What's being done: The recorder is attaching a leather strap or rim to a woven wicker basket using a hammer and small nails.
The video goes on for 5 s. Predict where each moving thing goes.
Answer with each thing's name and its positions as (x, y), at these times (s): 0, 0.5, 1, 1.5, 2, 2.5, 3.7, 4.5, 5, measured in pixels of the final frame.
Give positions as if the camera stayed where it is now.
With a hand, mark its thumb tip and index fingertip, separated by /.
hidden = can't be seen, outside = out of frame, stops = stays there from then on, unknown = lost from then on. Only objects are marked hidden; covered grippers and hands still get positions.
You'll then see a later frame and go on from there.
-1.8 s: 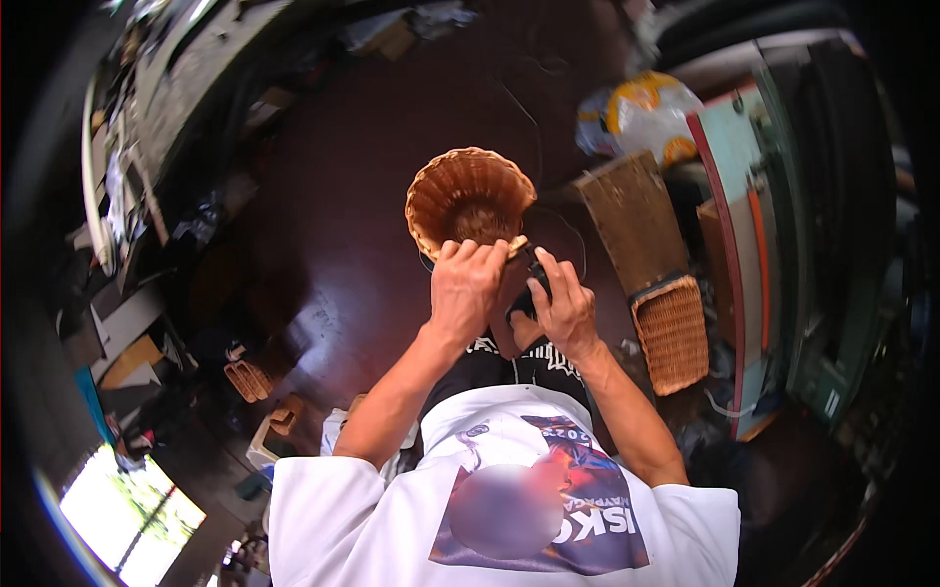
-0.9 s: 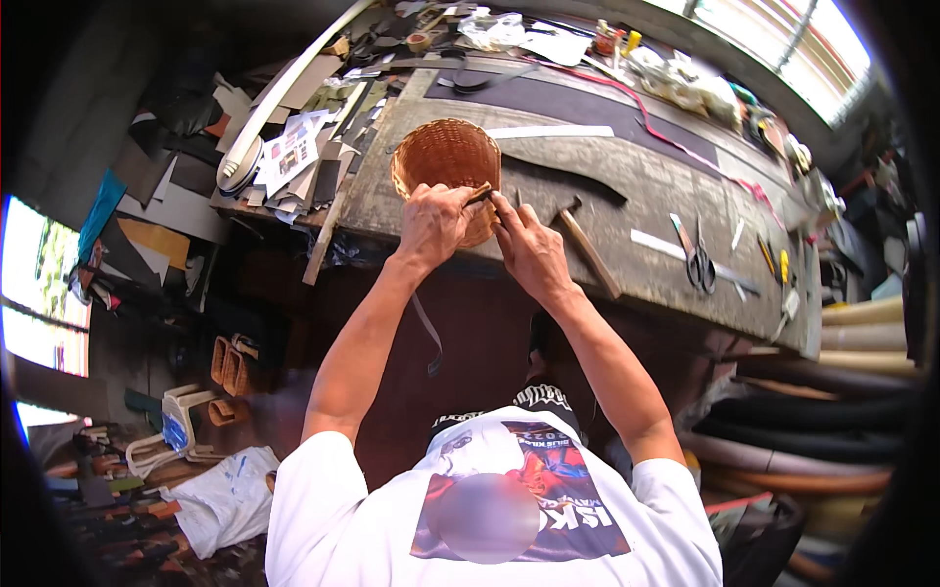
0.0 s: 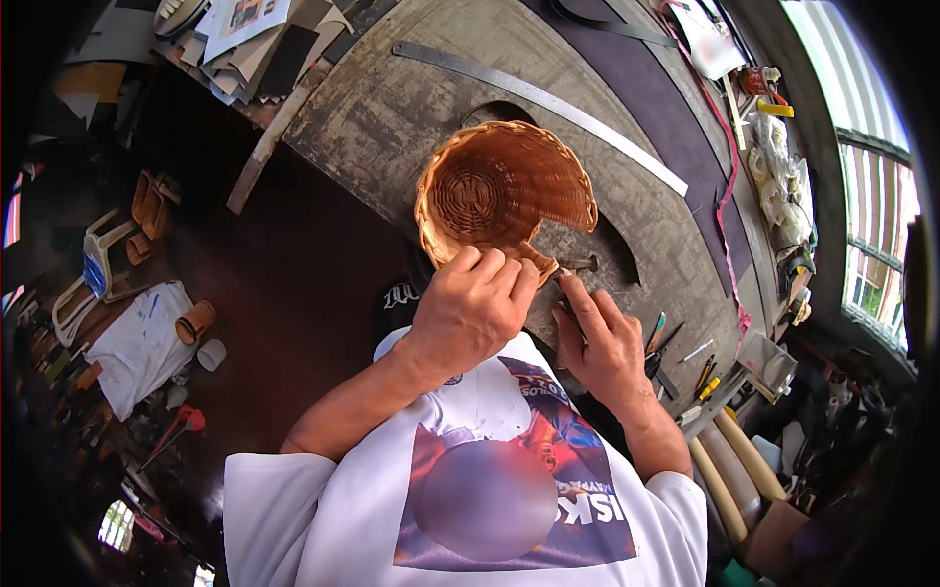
woven wicker basket: (499, 198) (501, 195) (507, 198) (490, 187) (463, 198) (455, 197) (510, 209) (504, 201) (502, 205)
black leather rim strap: (419, 271) (416, 269) (419, 261) (404, 269) (385, 280) hidden hidden hidden hidden
yellow and black screwdriver: (566, 301) (582, 291) (579, 310) (556, 291) (502, 323) (494, 328) (584, 279) (589, 300) (577, 300)
left hand: (522, 285)/(517, 275) (526, 285)/(524, 268) (521, 291)/(518, 280) (523, 263)/(503, 241) (480, 299)/(442, 275) (471, 298)/(433, 275) (529, 293)/(547, 256) (530, 296)/(557, 246) (537, 280)/(547, 243)
right hand: (562, 312)/(565, 270) (561, 303)/(567, 271) (562, 316)/(567, 276) (652, 260)/(643, 228) (767, 186)/(765, 186) (759, 194)/(757, 194) (550, 266)/(561, 253) (569, 303)/(590, 267) (560, 301)/(558, 287)

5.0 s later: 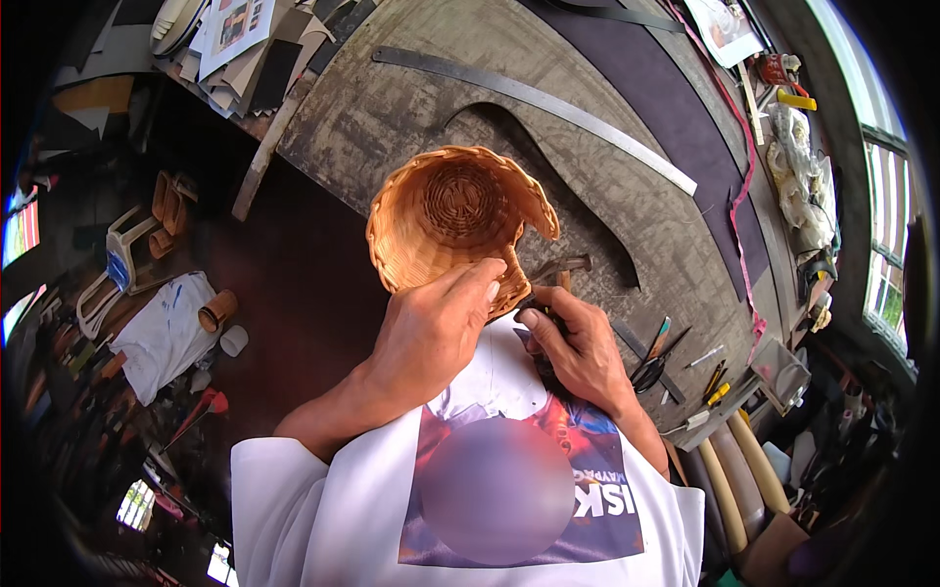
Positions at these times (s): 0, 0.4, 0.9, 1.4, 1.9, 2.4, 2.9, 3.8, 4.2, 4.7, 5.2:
woven wicker basket: (458, 223) (458, 223) (458, 221) (458, 219) (458, 219) (459, 220) (459, 220) (452, 195) (392, 156) (402, 154) (408, 136)
black leather rim strap: hidden hidden hidden hidden hidden hidden hidden hidden (424, 201) (394, 145) (417, 115)
yellow and black screwdriver: (546, 316) (542, 315) (540, 317) (541, 316) (541, 316) (544, 316) (546, 315) (553, 291) (471, 240) (468, 155) (482, 140)
left hand: (495, 299)/(504, 261) (503, 286)/(510, 264) (505, 284)/(513, 227) (504, 283)/(514, 224) (504, 284)/(514, 223) (517, 305)/(517, 227) (512, 315)/(521, 236) (499, 288)/(522, 224) (421, 209)/(419, 160) (401, 155)/(397, 129) (413, 119)/(415, 108)
right hand: (527, 317)/(529, 301) (528, 321)/(529, 302) (529, 323)/(528, 303) (528, 323)/(529, 303) (528, 323)/(529, 304) (531, 321)/(533, 303) (532, 312)/(534, 298) (519, 275)/(521, 243) (446, 214)/(443, 183) (424, 149)/(418, 138) (433, 123)/(428, 112)

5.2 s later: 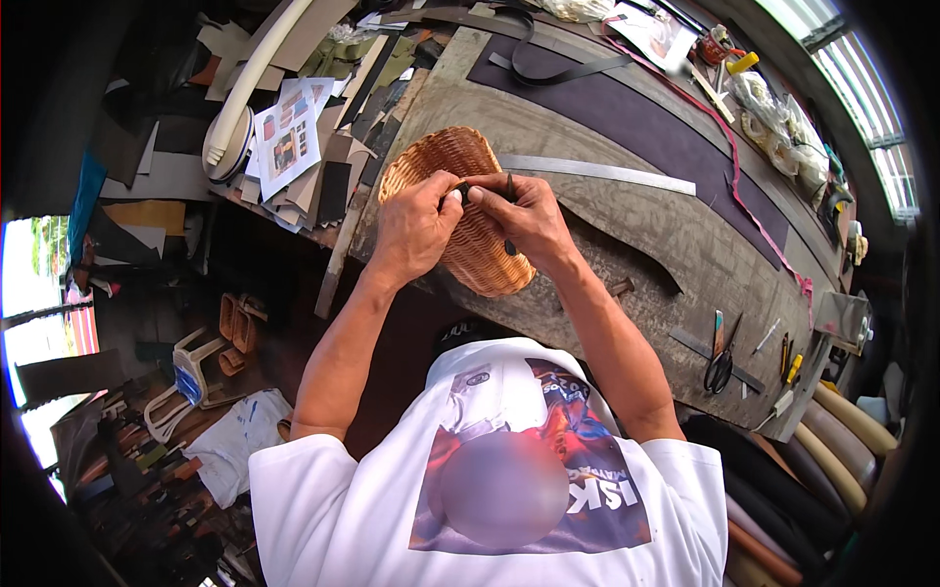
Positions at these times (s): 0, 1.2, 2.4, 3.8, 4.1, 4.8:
woven wicker basket: (458, 208) (442, 289) (465, 256) (456, 277) (449, 291) (439, 300)
black leather rim strap: (460, 192) (376, 287) (414, 256) (425, 261) (439, 268) (445, 279)
yellow and black screwdriver: (508, 191) (694, 264) stops
left hand: (459, 194)/(457, 188) (376, 271)/(379, 276) (411, 255)/(407, 259) (424, 261)/(421, 262) (437, 272)/(430, 267) (443, 288)/(439, 277)
right hand: (473, 195)/(467, 189) (747, 134)/(743, 130) (750, 139)/(748, 132) (573, 199)/(566, 193) (463, 268)/(457, 259) (460, 286)/(461, 278)

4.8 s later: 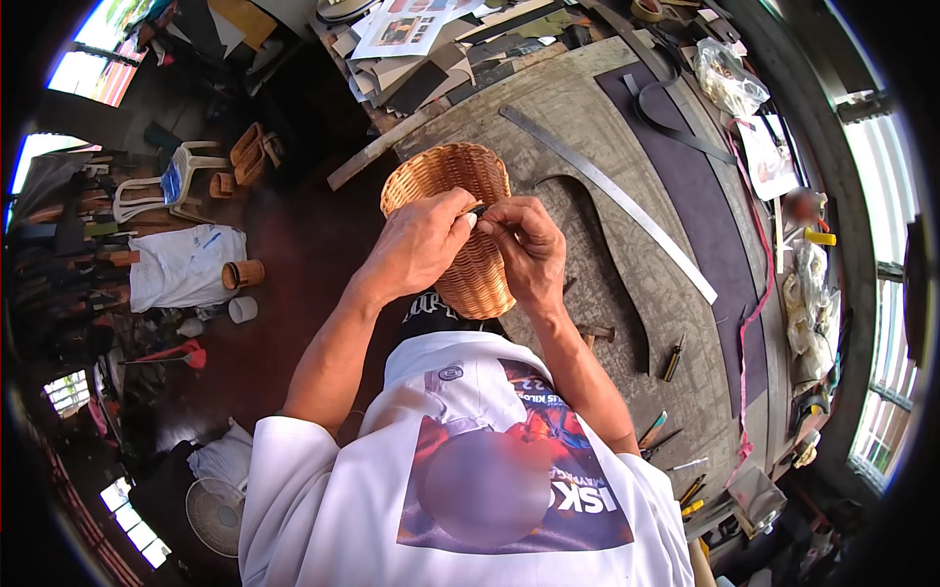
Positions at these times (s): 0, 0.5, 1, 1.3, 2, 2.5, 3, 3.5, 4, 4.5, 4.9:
woven wicker basket: (458, 227) (465, 232) (462, 243) (453, 237) (360, 288) (347, 236) (354, 217) (350, 219) (352, 224) (336, 218) (346, 201)
black leather rim strap: (476, 213) (489, 232) (466, 247) (444, 239) (342, 230) (343, 182) (363, 164) (363, 169) (357, 180) (363, 177) (382, 163)
left hand: (471, 218)/(472, 208) (483, 240)/(486, 226) (478, 255)/(466, 217) (433, 256)/(432, 225) (334, 244)/(336, 225) (341, 194)/(346, 174) (355, 174)/(366, 159) (356, 169)/(361, 165) (349, 178)/(353, 177) (354, 173)/(362, 173) (376, 156)/(384, 158)
right hand: (484, 228)/(490, 222) (496, 239)/(502, 212) (489, 240)/(483, 226) (476, 227)/(473, 221) (361, 220)/(358, 230) (360, 174)/(358, 178) (378, 163)/(381, 170) (372, 187)/(380, 189) (368, 194)/(376, 197) (364, 197)/(370, 204) (377, 181)/(380, 190)

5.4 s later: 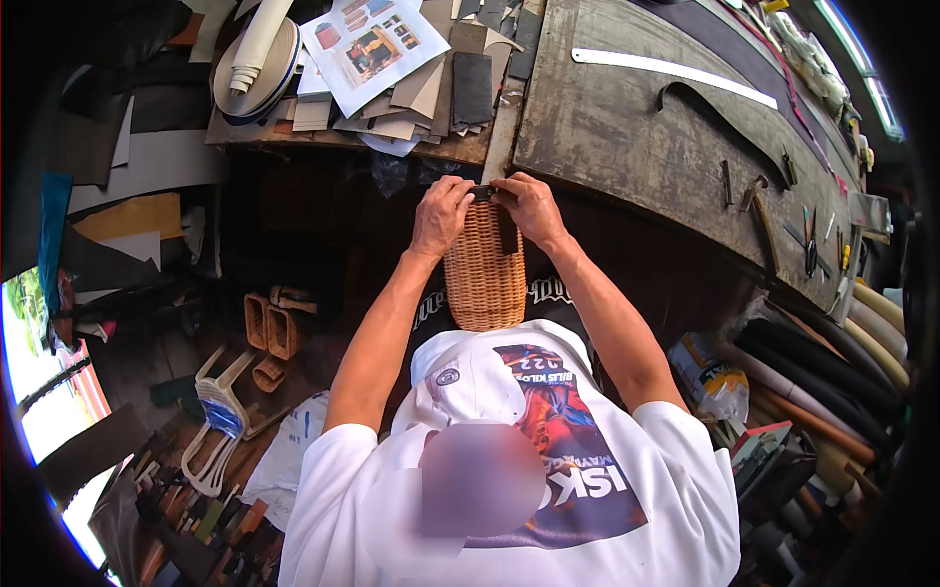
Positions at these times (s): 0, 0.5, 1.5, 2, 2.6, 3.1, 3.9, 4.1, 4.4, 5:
wooden-handled claw hammer: (762, 222) (762, 222) (762, 222) (762, 222) (755, 200) (602, 223) (657, 281) (526, 187) (569, 199) (656, 253)
metal rivet-setting punch: (726, 182) (726, 182) (510, 188) (492, 180) (474, 171) (490, 179) (496, 180) (492, 182) (472, 155) (492, 176)
left hand: (474, 199)/(472, 184) (469, 206)/(470, 187) (480, 201)/(476, 184) (494, 194)/(493, 173) (486, 181)/(483, 175) (496, 190)/(491, 179) (500, 190)/(493, 180) (497, 189)/(489, 180) (486, 171)/(483, 166) (496, 188)/(492, 178)
right hand: (497, 197)/(496, 183) (504, 206)/(500, 180) (519, 192)/(525, 186) (500, 189)/(504, 181) (757, 221)/(767, 215) (607, 248)/(619, 207) (593, 264)/(631, 233) (546, 225)/(544, 175) (573, 233)/(585, 180) (584, 269)/(641, 233)

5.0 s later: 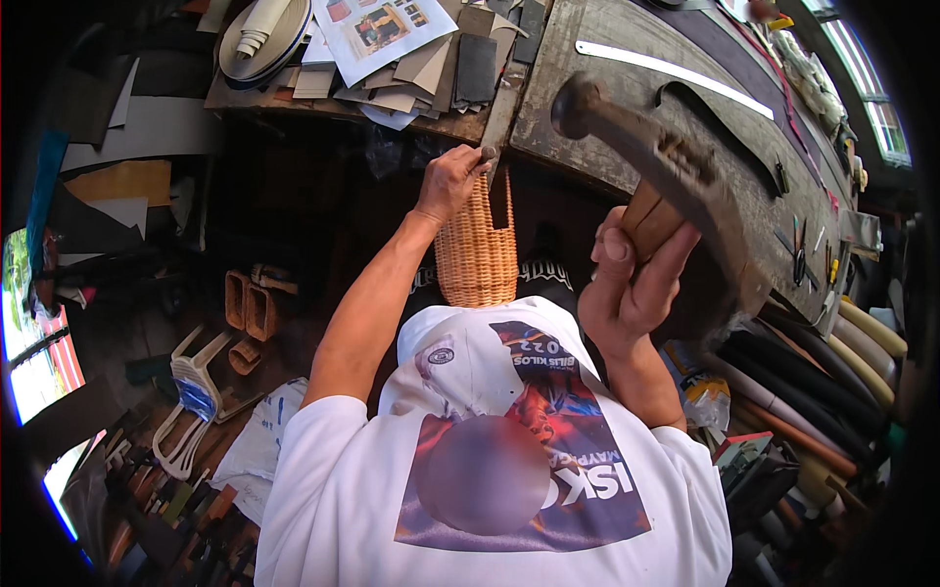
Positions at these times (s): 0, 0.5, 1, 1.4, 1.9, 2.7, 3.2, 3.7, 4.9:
woven wicker basket: (476, 242) (476, 239) (478, 241) (479, 241) (476, 264) (530, 337) (611, 480) (718, 330) (726, 246)
black leather rim strap: hidden (472, 167) (474, 169) (472, 168) (459, 201) (506, 308) (570, 494) (689, 334) (696, 251)
wooden-handled claw hammer: (656, 205) (538, 178) (529, 180) (514, 170) (709, 204) (729, 208) stops
metal rivet-setting punch: (488, 154) (432, 128) (444, 132) (448, 129) (433, 160) (461, 269) (553, 416) (636, 182) (638, 79)
left hand: (490, 166)/(488, 156) (456, 131)/(453, 133) (460, 143)/(451, 143) (461, 142)/(452, 143) (442, 174)/(434, 178) (476, 278)/(472, 276) (570, 447)/(569, 414) (649, 200)/(649, 193) (653, 95)/(656, 112)
right hand: (580, 231)/(641, 187) (546, 215)/(558, 170) (528, 216)/(536, 176) (527, 199)/(535, 157) (709, 225)/(720, 208) (566, 252)/(551, 239) (576, 388)/(528, 342) (663, 248)/(644, 250) (697, 173)/(676, 176)

